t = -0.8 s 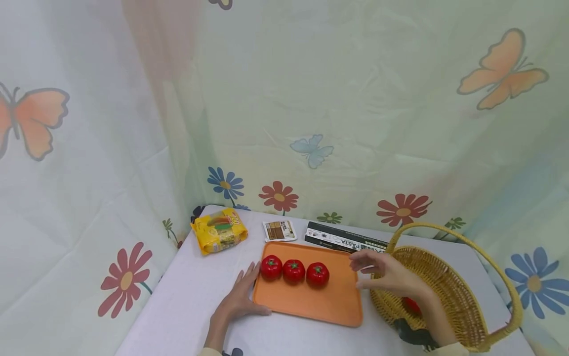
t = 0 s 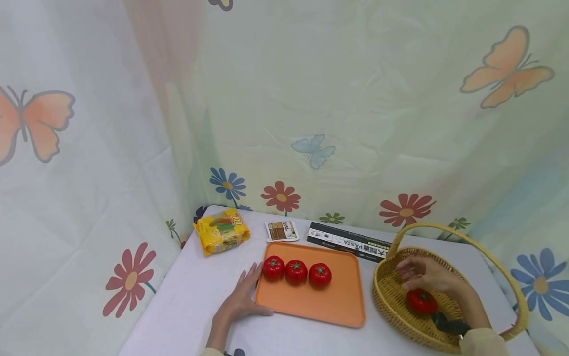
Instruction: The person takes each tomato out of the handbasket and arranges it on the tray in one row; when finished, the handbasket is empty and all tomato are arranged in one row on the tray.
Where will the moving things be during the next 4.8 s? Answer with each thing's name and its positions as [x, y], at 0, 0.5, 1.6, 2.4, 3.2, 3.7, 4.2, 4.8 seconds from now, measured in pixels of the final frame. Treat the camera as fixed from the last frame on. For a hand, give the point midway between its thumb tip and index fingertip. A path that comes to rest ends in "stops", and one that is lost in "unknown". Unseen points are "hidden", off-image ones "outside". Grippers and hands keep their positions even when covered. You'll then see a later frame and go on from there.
red tomato: [422, 302] [422, 302] [420, 300] [410, 293] [393, 287] [395, 281] [385, 276] [367, 273]
right hand: [412, 277] [415, 285] [419, 296] [408, 287] [398, 280] [401, 273] [390, 273] [373, 270]

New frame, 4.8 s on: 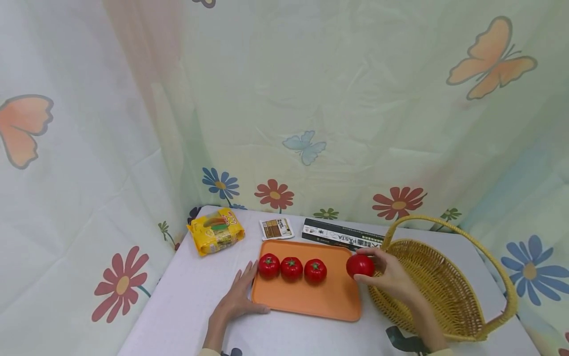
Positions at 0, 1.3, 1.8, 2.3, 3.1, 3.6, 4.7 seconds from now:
red tomato: [360, 267] [344, 268] stops
right hand: [367, 264] [350, 266] [346, 265] [344, 266] [343, 262] [349, 256] [349, 267]

